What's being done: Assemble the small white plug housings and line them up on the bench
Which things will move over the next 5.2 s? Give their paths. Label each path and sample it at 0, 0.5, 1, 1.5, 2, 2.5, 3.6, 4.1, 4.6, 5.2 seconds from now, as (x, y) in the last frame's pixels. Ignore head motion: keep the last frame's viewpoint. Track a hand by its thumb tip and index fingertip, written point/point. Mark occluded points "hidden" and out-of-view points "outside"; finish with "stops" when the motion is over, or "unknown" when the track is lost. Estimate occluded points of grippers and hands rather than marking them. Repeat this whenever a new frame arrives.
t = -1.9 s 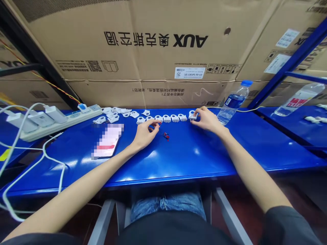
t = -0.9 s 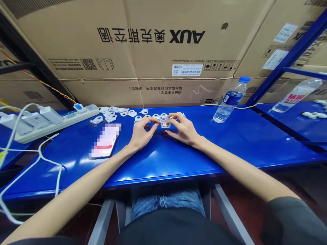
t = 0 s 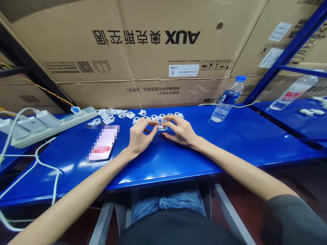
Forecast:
white plug housing: (162, 123) (161, 122) (161, 123) (160, 123) (160, 123) (161, 120) (187, 113) stops
left hand: (158, 125)/(159, 124) (156, 124)/(158, 123) (157, 125)/(159, 124) (156, 123)/(157, 123) (156, 124)/(160, 123) (155, 124)/(159, 119) (165, 139)/(165, 136) stops
right hand: (164, 132)/(162, 126) (164, 131)/(163, 125) (164, 132)/(162, 125) (162, 133)/(162, 127) (163, 132)/(163, 125) (164, 129)/(164, 122) (187, 119)/(186, 110) (182, 121)/(180, 114) (182, 122)/(181, 115) (181, 121)/(180, 117)

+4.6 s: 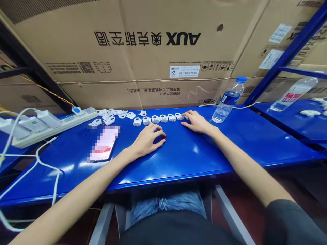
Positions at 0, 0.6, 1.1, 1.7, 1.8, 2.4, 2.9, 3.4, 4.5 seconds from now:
white plug housing: (179, 117) (180, 117) (169, 117) (163, 123) (163, 124) (162, 124) (161, 125) (162, 124) (180, 116)
left hand: (165, 140)/(165, 137) (165, 138)/(165, 138) (159, 126)/(161, 126) (158, 126)/(159, 125) (158, 125)/(158, 125) (156, 125)/(158, 126) (156, 124)/(158, 124) (158, 125)/(160, 124) (164, 139)/(164, 137)
right hand: (182, 123)/(181, 116) (181, 122)/(181, 118) (174, 126)/(171, 120) (167, 132)/(163, 128) (166, 133)/(162, 128) (166, 133)/(162, 128) (165, 134)/(162, 129) (165, 133)/(163, 128) (182, 120)/(182, 117)

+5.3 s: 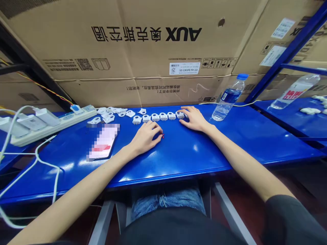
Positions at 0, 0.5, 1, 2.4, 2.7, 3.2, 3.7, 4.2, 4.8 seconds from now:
white plug housing: (172, 116) (172, 116) (172, 116) (161, 123) (161, 124) (160, 125) (161, 123) (163, 118) (172, 114)
left hand: (162, 134)/(163, 134) (163, 135)/(163, 135) (165, 138)/(164, 135) (157, 123)/(157, 124) (156, 122)/(157, 123) (157, 123)/(157, 125) (156, 123)/(157, 124) (155, 125)/(158, 121) (162, 136)/(161, 133)
right hand: (180, 121)/(178, 112) (180, 120)/(178, 114) (176, 121)/(174, 115) (166, 129)/(163, 126) (166, 129)/(163, 127) (164, 130)/(161, 128) (165, 128)/(163, 125) (168, 123)/(165, 121) (175, 116)/(174, 115)

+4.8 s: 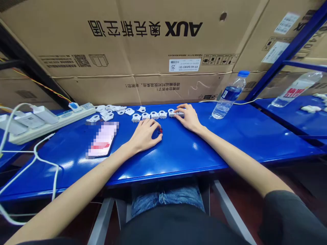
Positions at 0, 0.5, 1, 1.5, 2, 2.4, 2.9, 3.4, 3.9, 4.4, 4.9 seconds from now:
white plug housing: (162, 114) (162, 114) (162, 114) (162, 114) (160, 114) (158, 118) (158, 118) (158, 119) (160, 114) (163, 114) (163, 115)
left hand: (161, 134)/(160, 131) (158, 131)/(160, 131) (158, 131)/(160, 131) (156, 130)/(158, 130) (155, 123)/(157, 123) (154, 119)/(155, 120) (154, 119)/(155, 119) (155, 119)/(154, 119) (153, 121)/(154, 120) (161, 133)/(160, 131) (155, 131)/(157, 130)
right hand: (175, 114)/(174, 113) (174, 115)/(173, 114) (175, 116)/(174, 114) (165, 118)/(163, 114) (165, 118)/(162, 116) (163, 120)/(160, 119) (163, 121)/(159, 119) (163, 121)/(158, 120) (165, 118)/(162, 116) stops

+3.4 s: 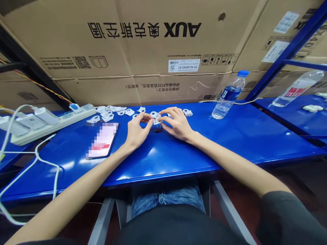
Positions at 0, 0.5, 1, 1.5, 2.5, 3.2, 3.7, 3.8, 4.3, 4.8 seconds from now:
white plug housing: (157, 120) (159, 114) (163, 114) (162, 115) hidden hidden hidden hidden (161, 114) (161, 114)
white plug housing: (153, 114) (153, 114) (153, 114) (153, 114) (151, 115) (150, 118) (151, 119) (151, 120) stops
left hand: (154, 119)/(153, 119) (152, 122)/(153, 121) (161, 133)/(159, 131) (155, 132)/(157, 131) (147, 126)/(150, 126) (149, 120)/(152, 120) (152, 120)/(151, 118) (152, 120)/(151, 118) (151, 119)/(151, 117) (153, 121)/(152, 119)
right hand: (162, 122)/(158, 121) (164, 118)/(162, 116) (165, 116)/(165, 115) (165, 117)/(164, 116) (154, 120)/(154, 116) (161, 125)/(157, 120) (161, 126)/(156, 120) (160, 126)/(156, 120) (158, 128)/(154, 122) (157, 129)/(153, 124)

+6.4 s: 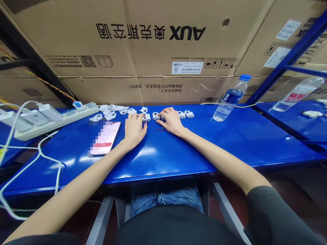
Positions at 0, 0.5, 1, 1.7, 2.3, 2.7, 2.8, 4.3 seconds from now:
white plug housing: (147, 117) (147, 117) (155, 114) (158, 114) (157, 116) stops
left hand: (146, 123)/(146, 118) (144, 120)/(145, 119) (153, 119)/(154, 117) (156, 130)/(157, 129) (151, 117)/(152, 117) (152, 117)/(152, 117) (152, 118)/(152, 117) (154, 121)/(155, 118)
right hand: (157, 120)/(158, 117) (156, 121)/(156, 115) (159, 120)/(158, 117) (164, 118)/(161, 117) (163, 119)/(161, 118) (161, 121)/(158, 120) stops

